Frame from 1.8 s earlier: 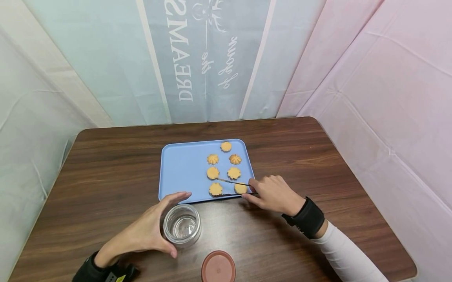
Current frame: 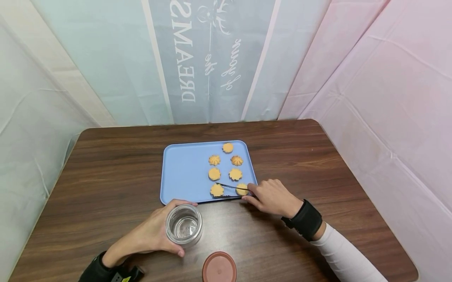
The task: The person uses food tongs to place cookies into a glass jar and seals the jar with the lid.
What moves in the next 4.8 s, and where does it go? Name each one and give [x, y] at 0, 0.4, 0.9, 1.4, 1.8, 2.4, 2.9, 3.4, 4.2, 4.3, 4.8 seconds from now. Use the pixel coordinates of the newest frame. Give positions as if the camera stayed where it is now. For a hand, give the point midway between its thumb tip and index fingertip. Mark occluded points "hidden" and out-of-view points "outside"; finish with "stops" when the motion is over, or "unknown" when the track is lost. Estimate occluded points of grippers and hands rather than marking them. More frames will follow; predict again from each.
black food tongs: [239, 193] [239, 192] [240, 189] [240, 186] [239, 186] [236, 189] [228, 196] [219, 211] [213, 217] stops
flower-shaped cookie: [217, 190] [217, 191] [218, 186] [217, 184] [215, 183] [209, 188] [201, 198] [190, 215] [185, 223] [186, 223] [189, 230]
right hand: [253, 199] [254, 200] [256, 198] [258, 195] [258, 194] [257, 198] [252, 206] [243, 217] [237, 223] stops

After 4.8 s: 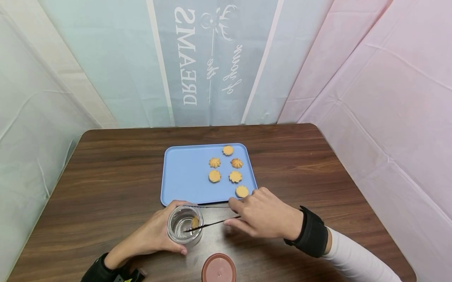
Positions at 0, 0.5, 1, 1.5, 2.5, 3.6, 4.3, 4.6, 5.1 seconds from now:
black food tongs: [214, 215] [218, 207] [227, 197] [238, 192] [253, 193] hidden [260, 196] stops
right hand: [237, 221] [240, 215] [247, 207] [257, 203] [272, 204] unknown

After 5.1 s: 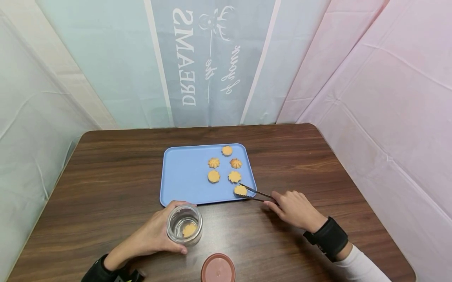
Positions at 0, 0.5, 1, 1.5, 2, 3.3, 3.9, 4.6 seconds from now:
black food tongs: [258, 197] [259, 196] [260, 193] [259, 189] [257, 190] [238, 201] [226, 208] [215, 218]
round scalloped cookie: [241, 190] [241, 189] [242, 187] [240, 184] [236, 184] [213, 198] [199, 208] [188, 220]
right hand: [276, 208] [277, 207] [278, 205] [280, 202] [279, 202] [262, 211] [251, 217] [238, 224]

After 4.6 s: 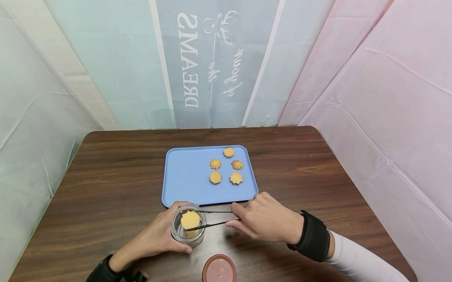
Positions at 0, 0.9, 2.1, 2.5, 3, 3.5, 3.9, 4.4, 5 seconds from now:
black food tongs: [217, 218] [217, 212] [239, 188] [244, 183] [251, 181] [254, 181] stops
right hand: [240, 224] [240, 220] [259, 199] [262, 194] [267, 192] stops

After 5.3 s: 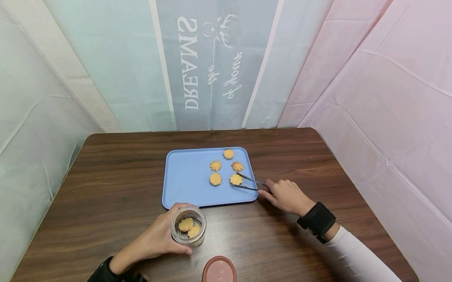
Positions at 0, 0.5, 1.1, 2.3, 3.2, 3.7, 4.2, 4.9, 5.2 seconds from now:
black food tongs: [254, 185] [255, 186] [254, 185] [255, 180] [247, 186] [237, 203] [224, 214] [219, 217] [219, 217]
flower-shaped cookie: [237, 180] [236, 180] [237, 178] [237, 173] [225, 180] [210, 198] [196, 213] [193, 231] [193, 231]
right hand: [269, 196] [269, 197] [270, 195] [275, 193] [269, 200] [260, 214] [249, 224] [242, 225] [242, 225]

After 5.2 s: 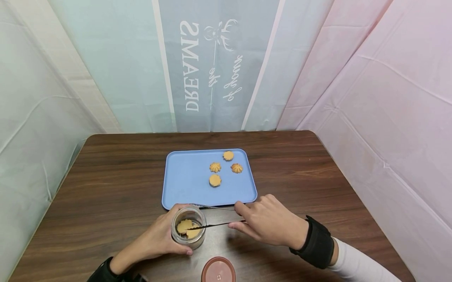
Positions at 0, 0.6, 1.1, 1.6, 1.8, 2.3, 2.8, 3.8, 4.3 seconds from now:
black food tongs: [219, 217] [223, 208] [229, 195] [231, 191] [231, 189] [231, 185] stops
right hand: [241, 224] [246, 217] [249, 205] [249, 199] [249, 198] [247, 195] stops

